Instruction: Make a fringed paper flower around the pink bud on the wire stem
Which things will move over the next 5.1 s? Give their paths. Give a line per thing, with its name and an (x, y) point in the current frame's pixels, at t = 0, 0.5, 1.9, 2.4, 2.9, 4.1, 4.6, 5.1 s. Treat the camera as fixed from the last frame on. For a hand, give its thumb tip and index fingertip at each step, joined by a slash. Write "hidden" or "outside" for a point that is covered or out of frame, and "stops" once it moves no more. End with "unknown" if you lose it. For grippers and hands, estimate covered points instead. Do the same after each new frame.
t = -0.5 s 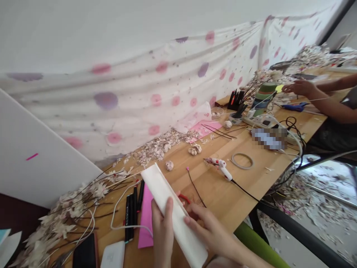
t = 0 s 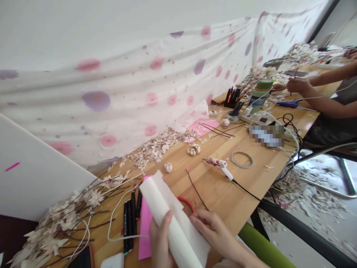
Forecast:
folded white crepe paper roll: (172, 223) (134, 234) (136, 212) (147, 212) (119, 222) (129, 218) (129, 216) (138, 215)
red and yellow scissors: (186, 204) hidden hidden hidden hidden (195, 225) (198, 221) (196, 220)
left hand: (166, 208)/(167, 207) (137, 216)/(131, 210) (138, 192)/(129, 194) (149, 194)/(140, 193) (122, 200)/(113, 202) (131, 195)/(122, 196) (131, 193)/(123, 194) (139, 193)/(130, 191)

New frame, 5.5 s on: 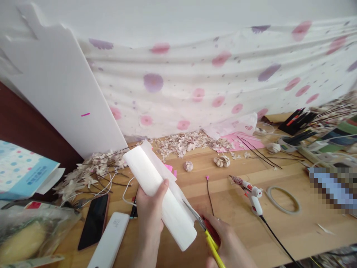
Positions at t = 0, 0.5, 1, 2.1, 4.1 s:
folded white crepe paper roll: (161, 196) (163, 197) (168, 201) (173, 205) (186, 199)
left hand: (167, 177)/(157, 171) (168, 177)/(161, 168) (174, 180)/(165, 177) (180, 181)/(167, 175) (204, 198)/(195, 186)
right hand: outside/(195, 226) (195, 257)/(196, 229) (194, 257)/(194, 224) (196, 247)/(194, 224) unknown

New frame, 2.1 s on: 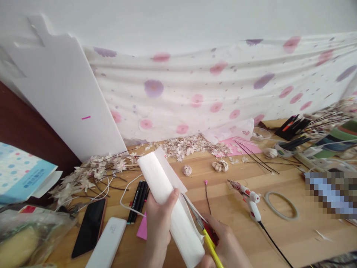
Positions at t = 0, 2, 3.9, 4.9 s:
folded white crepe paper roll: (171, 209) (184, 204) (174, 193) (173, 209)
red and yellow scissors: (204, 231) hidden (237, 244) (240, 221)
left hand: (178, 185)/(166, 179) (202, 202)/(193, 190) (189, 189)/(179, 179) (186, 192)/(175, 183)

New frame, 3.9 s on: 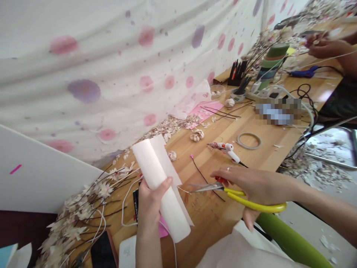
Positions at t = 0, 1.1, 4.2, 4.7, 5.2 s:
folded white crepe paper roll: (162, 188) (168, 201) hidden hidden (173, 203)
red and yellow scissors: (230, 191) (229, 170) stops
narrow white paper strip: hidden (196, 205) (163, 178) stops
right hand: (227, 208)/(216, 184) (181, 192)/(182, 197) unknown

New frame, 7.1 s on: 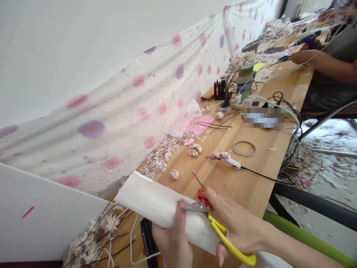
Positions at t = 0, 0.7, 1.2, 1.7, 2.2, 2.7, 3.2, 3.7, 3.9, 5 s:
folded white crepe paper roll: (170, 212) (179, 211) (181, 210) (181, 209) (183, 209) (182, 209) (182, 207) (187, 208) (186, 209) (183, 213)
red and yellow scissors: (212, 219) (213, 214) (217, 206) (216, 203) (215, 198) (211, 198) (208, 198) (208, 195) (208, 195) (205, 195)
left hand: (179, 197)/(166, 196) (178, 193)/(171, 189) (183, 191)/(177, 188) (181, 190)/(177, 189) (184, 191)/(181, 190) (182, 191)/(180, 191) (181, 190)/(178, 189) (187, 191)/(185, 191) (187, 192)/(184, 191) (184, 195)/(182, 195)
right hand: (207, 267)/(204, 211) (210, 256)/(199, 209) (215, 244)/(209, 212) (202, 229)/(213, 212) (210, 232)/(208, 209) (208, 233)/(206, 208) (199, 225)/(199, 209) (201, 224)/(197, 206) (196, 223)/(195, 204) (190, 211)/(196, 209)

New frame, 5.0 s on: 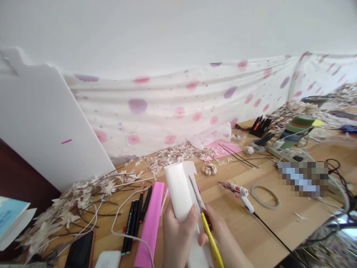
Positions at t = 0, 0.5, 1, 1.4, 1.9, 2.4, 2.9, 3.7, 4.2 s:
folded white crepe paper roll: (187, 217) (159, 210) (168, 214) (169, 216) (169, 218) (169, 218) (168, 218) (168, 219) (164, 219)
red and yellow scissors: (203, 216) (212, 221) (220, 225) (225, 225) (226, 224) (225, 225) (226, 224) (228, 226) (226, 210)
left hand: (196, 202)/(190, 201) (173, 193)/(164, 188) (180, 206)/(175, 198) (179, 217)/(176, 203) (178, 219)/(175, 205) (177, 220)/(174, 207) (177, 221)/(175, 207) (177, 223)/(174, 209) (178, 213)/(170, 207)

